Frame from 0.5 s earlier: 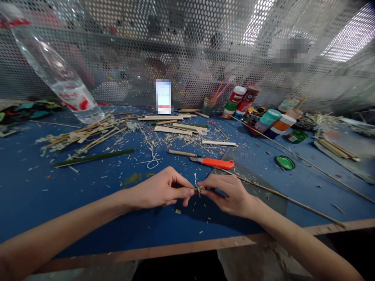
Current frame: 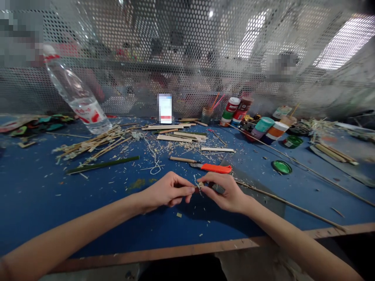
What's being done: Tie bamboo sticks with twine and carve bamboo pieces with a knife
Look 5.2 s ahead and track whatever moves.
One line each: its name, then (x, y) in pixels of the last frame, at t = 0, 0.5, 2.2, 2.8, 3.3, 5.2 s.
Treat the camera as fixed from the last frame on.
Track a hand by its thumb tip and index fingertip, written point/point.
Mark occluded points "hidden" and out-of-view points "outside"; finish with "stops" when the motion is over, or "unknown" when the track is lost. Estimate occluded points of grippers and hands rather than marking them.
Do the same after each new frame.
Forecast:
small twine-tied bamboo sticks: (199, 187) (195, 179) hidden hidden hidden hidden
left hand: (202, 192)/(191, 203) (196, 182)/(195, 186) unknown
right hand: (203, 187)/(197, 184) (197, 181)/(199, 191) (196, 185)/(192, 183) (198, 187)/(192, 188) (197, 196)/(193, 194) (195, 193)/(192, 192)

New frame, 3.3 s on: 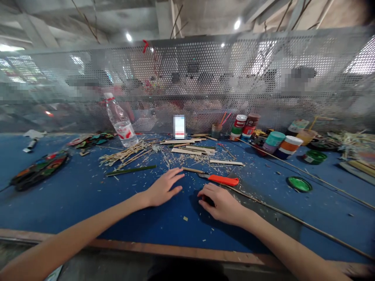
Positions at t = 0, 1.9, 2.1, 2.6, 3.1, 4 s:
flat bamboo strip with green back: (131, 170) (131, 170) (131, 170) (137, 168) (163, 189) (174, 209)
orange utility knife: (221, 180) (221, 180) (221, 180) (221, 180) (223, 179) (212, 175)
left hand: (181, 188)/(185, 176) (112, 248)/(109, 257) (143, 183)/(143, 185) (152, 161)/(150, 166) (187, 178)/(181, 185) (185, 198)/(193, 192)
right hand: (202, 201)/(198, 200) (201, 199)/(198, 199) (201, 199)/(199, 199) (202, 199)/(198, 197) (209, 184)/(207, 176) (212, 178)/(211, 174)

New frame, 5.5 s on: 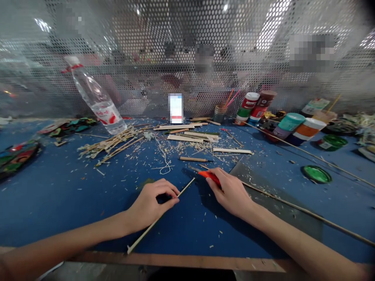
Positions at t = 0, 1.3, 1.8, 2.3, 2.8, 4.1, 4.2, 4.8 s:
flat bamboo strip with green back: (163, 213) (165, 220) (162, 221) (162, 224) (162, 224) (165, 224) stops
orange utility knife: (209, 176) (203, 189) (198, 190) (198, 192) (197, 192) (199, 189) stops
left hand: (179, 198)/(177, 204) (176, 213)/(183, 204) (171, 227)/(178, 209) (156, 235)/(167, 230) (155, 197)/(158, 197) (172, 205)/(177, 202) (175, 206)/(181, 204) (170, 193)/(170, 202)
right hand: (209, 178)/(207, 177) (201, 190)/(196, 173) (192, 193)/(188, 188) (194, 194)/(188, 189) (194, 194)/(189, 189) (194, 190)/(192, 190) stops

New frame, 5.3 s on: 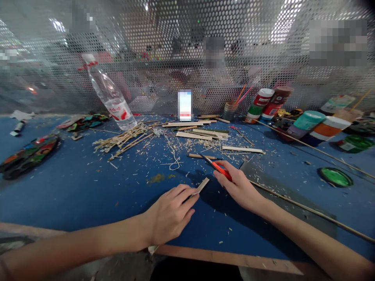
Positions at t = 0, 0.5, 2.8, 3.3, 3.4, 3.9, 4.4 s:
flat bamboo strip with green back: (180, 209) (177, 207) hidden (191, 201) stops
orange utility knife: (220, 169) (223, 165) (225, 197) (225, 197) (226, 198) (225, 195) (224, 192)
left hand: (193, 209)/(202, 200) (186, 204)/(198, 202) unknown
right hand: (214, 170)/(211, 169) (217, 168)/(215, 173) (229, 209)/(206, 191) (235, 207)/(211, 193) (235, 208)/(211, 193) (229, 203)/(209, 190) (228, 201)/(210, 188)

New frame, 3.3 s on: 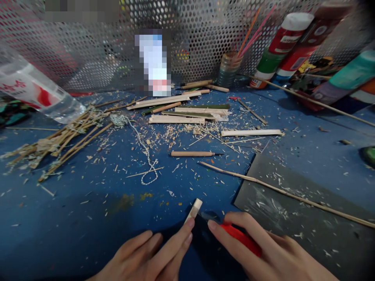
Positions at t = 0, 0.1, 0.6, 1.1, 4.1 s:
flat bamboo strip with green back: (180, 237) (180, 237) (180, 237) (179, 240) (176, 252)
left hand: (177, 266)/(190, 243) (177, 265)/(189, 242) (176, 265)/(189, 242) (177, 266)/(193, 241) (184, 255)/(194, 228)
right hand: (255, 255)/(210, 228) (254, 256)/(210, 229) (246, 253)/(207, 226) (244, 250)/(208, 224) unknown

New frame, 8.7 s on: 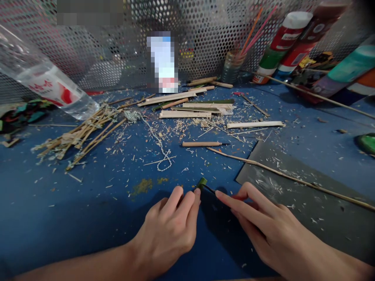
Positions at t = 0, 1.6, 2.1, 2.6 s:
orange utility knife: (236, 207) (231, 197) (225, 196) hidden
left hand: (188, 206)/(200, 189) (190, 194)/(187, 201) (187, 192)/(185, 203) (188, 191)/(185, 203)
right hand: (247, 213)/(215, 193) (234, 202)/(208, 186) (229, 200)/(203, 186) unknown

